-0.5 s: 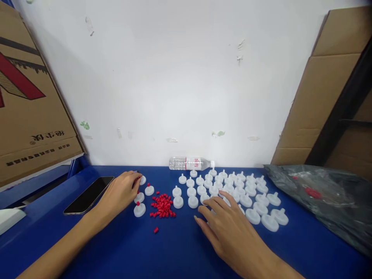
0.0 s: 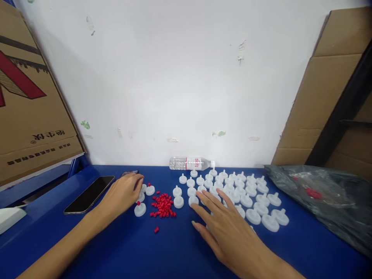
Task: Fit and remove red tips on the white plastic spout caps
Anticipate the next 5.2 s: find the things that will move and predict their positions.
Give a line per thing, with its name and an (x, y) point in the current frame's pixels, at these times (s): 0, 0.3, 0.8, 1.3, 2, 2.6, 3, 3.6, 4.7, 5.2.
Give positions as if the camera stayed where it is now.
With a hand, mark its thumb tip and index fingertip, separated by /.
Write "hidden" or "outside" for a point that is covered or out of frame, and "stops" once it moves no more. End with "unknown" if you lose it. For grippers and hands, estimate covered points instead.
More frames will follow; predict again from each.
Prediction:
white plastic spout cap: (194, 201) (192, 201) (193, 207) (196, 217) (190, 223) (189, 230) (188, 236) (169, 196) (134, 220) (132, 218)
small red tip: hidden hidden hidden (158, 200) (177, 222) (177, 228) (170, 215) (160, 196) hidden hidden
left hand: (141, 179)/(144, 181) (147, 181)/(149, 181) (154, 209)/(152, 214) (156, 202)/(157, 207) (178, 221)/(183, 224) (176, 229)/(178, 240) (177, 233)/(177, 247) (159, 198)/(166, 197) (144, 198)/(145, 201) (164, 209)/(176, 193)
right hand: (196, 222)/(190, 207) (193, 229)/(188, 210) (192, 229)/(188, 213) (193, 227)/(188, 220) (197, 229)/(187, 224) (197, 240)/(193, 251) (200, 239)/(195, 256) (200, 232)/(195, 238) (205, 236)/(197, 246) (195, 229)/(195, 229)

